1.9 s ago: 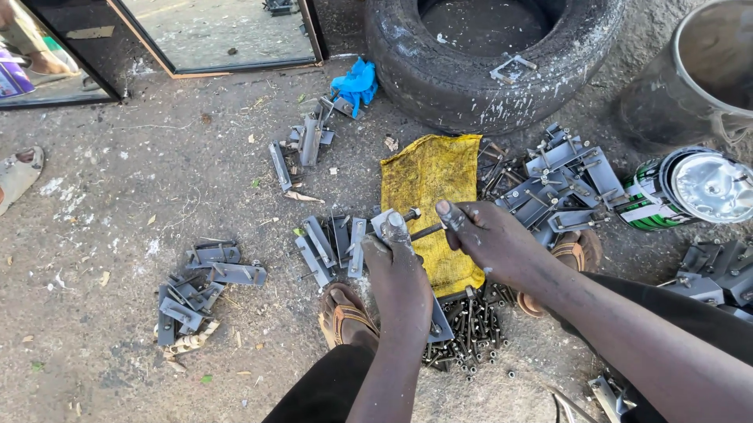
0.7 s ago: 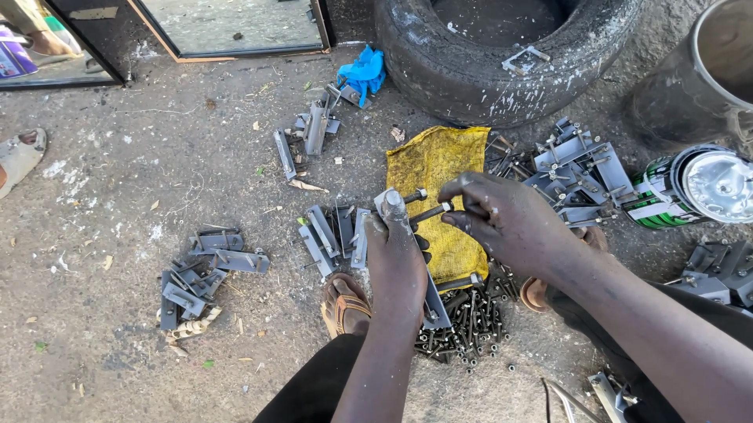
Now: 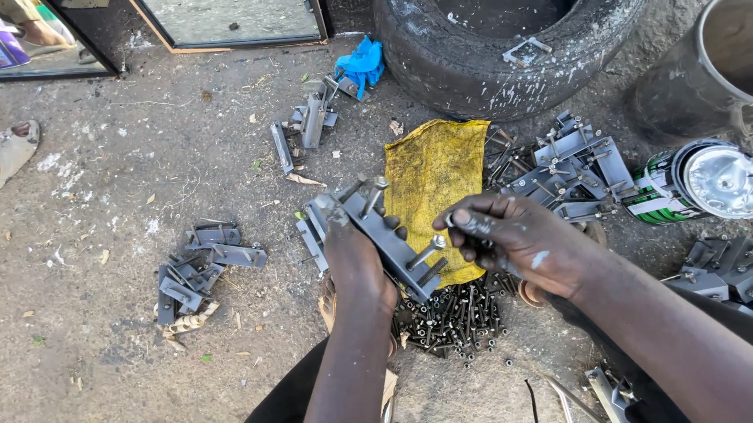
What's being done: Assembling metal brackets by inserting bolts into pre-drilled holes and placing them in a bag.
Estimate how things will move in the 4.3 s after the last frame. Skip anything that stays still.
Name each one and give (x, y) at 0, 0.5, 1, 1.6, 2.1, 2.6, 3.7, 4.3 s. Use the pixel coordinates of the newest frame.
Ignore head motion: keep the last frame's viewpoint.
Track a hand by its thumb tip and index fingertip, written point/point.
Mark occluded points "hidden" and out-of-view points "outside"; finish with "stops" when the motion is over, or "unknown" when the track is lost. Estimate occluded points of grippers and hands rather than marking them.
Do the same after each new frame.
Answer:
grey metal bracket with bolts: (386, 243) (377, 243) (376, 240) stops
left hand: (333, 223)/(361, 208) (325, 226)/(358, 205) (319, 215)/(364, 192) (322, 220)/(355, 202) (317, 218)/(359, 197) (324, 218)/(358, 204) (326, 210)/(363, 198) (324, 211)/(361, 197)
right hand: (462, 220)/(443, 225) (442, 258)/(437, 249) (440, 265)/(439, 257) (445, 260)/(426, 248) (442, 263)/(433, 270) (442, 262)/(442, 272) (439, 262)/(436, 262) (442, 260)/(438, 264)

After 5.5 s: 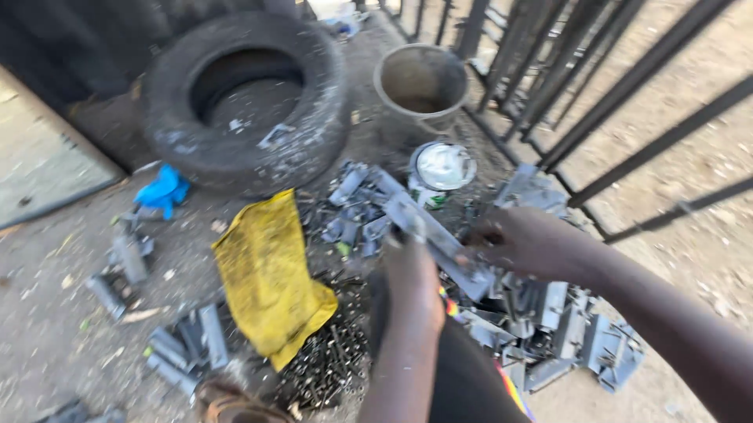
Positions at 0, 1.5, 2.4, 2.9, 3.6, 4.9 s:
grey metal bracket with bolts: (172, 374) (172, 374) (182, 368) (131, 408) (208, 337) outside
left hand: (417, 228)/(405, 220) (81, 372)/(105, 363) (163, 358)/(182, 366) (118, 383)/(140, 383) (170, 317)/(194, 306) outside
right hand: (453, 263)/(462, 255) (224, 321)/(231, 325) (229, 361)/(238, 364) (160, 358)/(169, 360) (227, 267)/(228, 279) outside/(328, 409)

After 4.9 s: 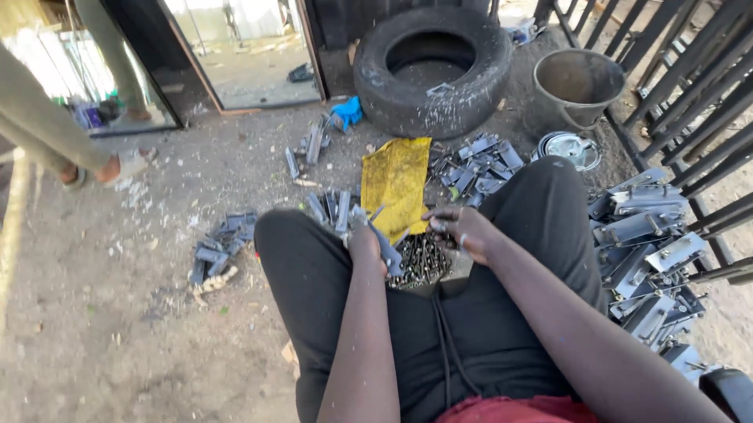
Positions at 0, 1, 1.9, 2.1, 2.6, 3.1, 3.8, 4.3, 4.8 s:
left hand: (360, 216)/(365, 227) (370, 217)/(364, 221) (374, 214)/(361, 217) (371, 214)/(362, 217) (368, 216)/(363, 221) (369, 214)/(375, 218) (368, 209)/(378, 214) (359, 209)/(372, 212) (359, 217)/(370, 218)
right hand: (430, 222)/(426, 215) (413, 240)/(409, 236) (413, 228)/(416, 232) (412, 232)/(416, 236) (420, 227)/(423, 232) (422, 226)/(425, 236) (419, 230)/(424, 227) (444, 220)/(439, 216) (418, 242)/(413, 234)

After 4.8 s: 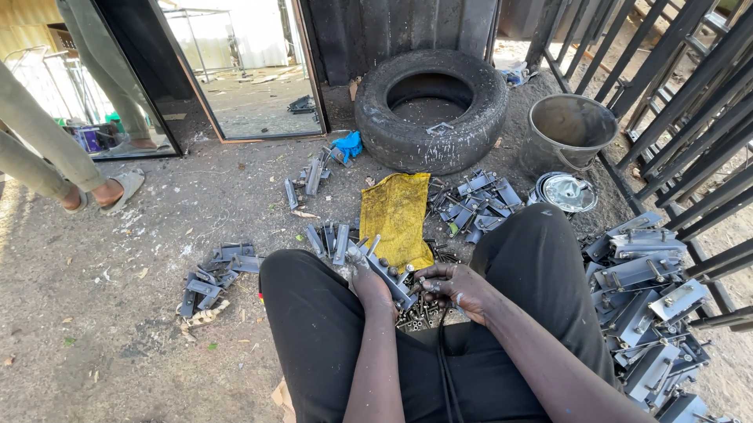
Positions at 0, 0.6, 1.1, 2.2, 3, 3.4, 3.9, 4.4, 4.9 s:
right hand: (421, 285)/(415, 275) (418, 291)/(412, 284) (415, 283)/(417, 289) (416, 273)/(421, 299) (422, 291)/(415, 287) (416, 281)/(418, 296) (422, 284)/(421, 281) (425, 274)/(426, 289) (416, 288)/(422, 294)

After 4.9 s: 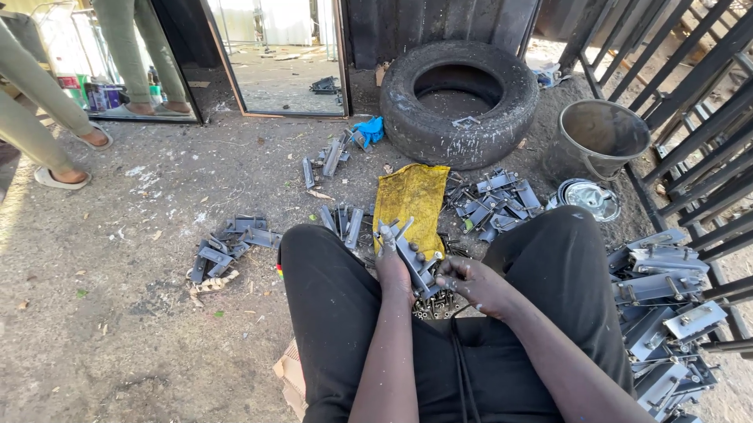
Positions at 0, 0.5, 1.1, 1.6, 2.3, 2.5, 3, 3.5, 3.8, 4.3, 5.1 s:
grey metal bracket with bolts: (411, 262) (412, 262) (412, 263) (412, 262) (429, 272) (425, 275) (432, 277) (433, 275) (436, 277) (439, 279) (442, 283)
left hand: (385, 224)/(400, 235) (387, 227)/(403, 237) (389, 228)/(405, 239) (388, 228)/(407, 235) (403, 228)/(436, 245) (414, 234)/(437, 255) (418, 232)/(445, 258) (422, 231)/(448, 254) (429, 231)/(449, 258) (436, 231)/(455, 264) (437, 235)/(458, 266)
right hand: (436, 274)/(441, 281) (441, 266)/(443, 275) (443, 272)/(445, 279) (441, 273)/(445, 287) (474, 232)/(468, 224) (460, 231)/(455, 222) (445, 239)/(449, 236) (446, 235)/(447, 235) (452, 226)/(447, 244) (454, 240)/(455, 246) (461, 235)/(459, 254)

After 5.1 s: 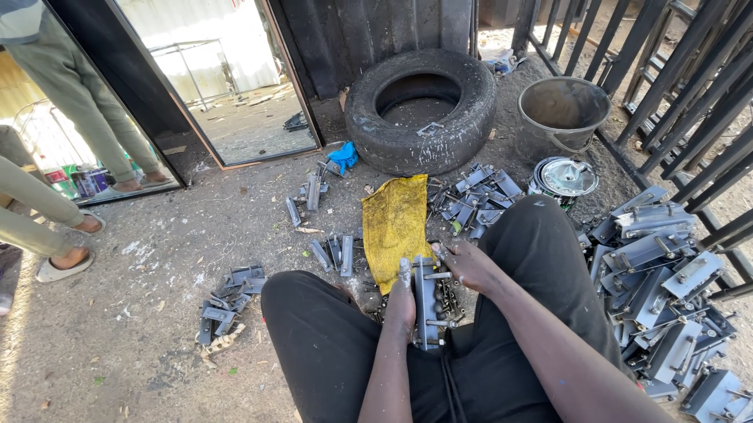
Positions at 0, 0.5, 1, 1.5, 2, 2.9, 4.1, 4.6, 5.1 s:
grey metal bracket with bolts: (426, 302) (423, 302) (414, 272) (381, 244) (405, 281) (413, 274) (389, 261) (391, 307) (402, 305)
left hand: (410, 257)/(439, 282) (408, 255)/(435, 281) (412, 226)/(430, 263) (352, 230)/(380, 228) (378, 275)/(404, 268) (393, 263)/(416, 264) (361, 240)/(384, 238) (361, 272)/(388, 286) (387, 271)/(380, 285)
right hand: (439, 248)/(442, 266) (425, 254)/(433, 267) (429, 230)/(435, 249) (454, 263)/(461, 270) (456, 286)/(454, 280) (458, 284)/(463, 283) (428, 200)/(427, 200) (422, 264)/(419, 260) (412, 273)/(414, 268)

